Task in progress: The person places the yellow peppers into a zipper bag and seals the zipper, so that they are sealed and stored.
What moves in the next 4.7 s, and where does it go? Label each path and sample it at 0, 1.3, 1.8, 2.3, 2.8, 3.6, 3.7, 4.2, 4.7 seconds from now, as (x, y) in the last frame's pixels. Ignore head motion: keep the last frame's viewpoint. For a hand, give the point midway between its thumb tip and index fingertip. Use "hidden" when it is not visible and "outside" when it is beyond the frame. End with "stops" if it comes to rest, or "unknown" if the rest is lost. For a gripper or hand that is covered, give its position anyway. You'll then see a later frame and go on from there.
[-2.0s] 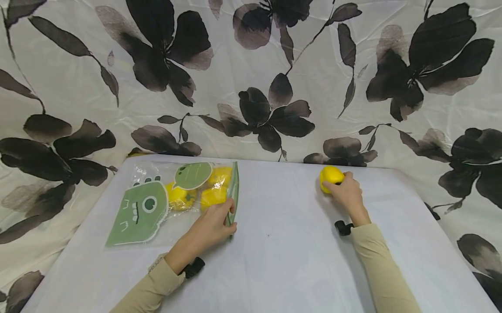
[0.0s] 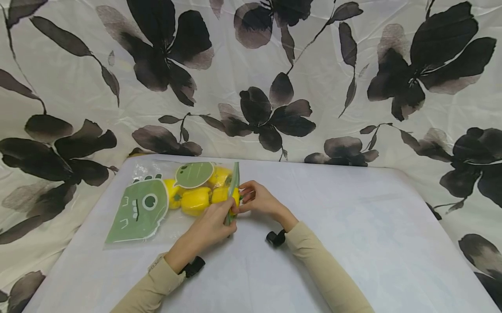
yellow bell pepper: (225, 198) (210, 200) stops
left hand: (228, 218) (226, 209) (217, 230) (224, 225) (226, 229) (224, 225) stops
right hand: (230, 198) (238, 203) (225, 234) (227, 227) (230, 228) (228, 210) (227, 207) (227, 192) (229, 181)

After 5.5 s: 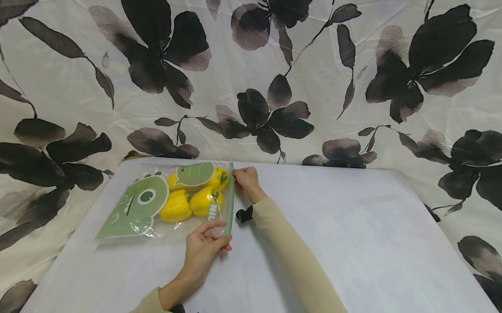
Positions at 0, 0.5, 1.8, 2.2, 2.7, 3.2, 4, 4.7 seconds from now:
clear zipper bag with green dinosaur print: (170, 201) (170, 201) (172, 204) (175, 204) (208, 204) (248, 201) (254, 200) (255, 201)
yellow bell pepper: (206, 203) (206, 203) (206, 203) (209, 205) (238, 206) (278, 204) (284, 203) (284, 203)
left hand: (223, 229) (223, 229) (119, 191) (119, 201) (153, 202) (194, 197) (200, 196) (199, 198)
right hand: (226, 174) (227, 178) (228, 194) (230, 194) (257, 196) (293, 196) (299, 192) (299, 192)

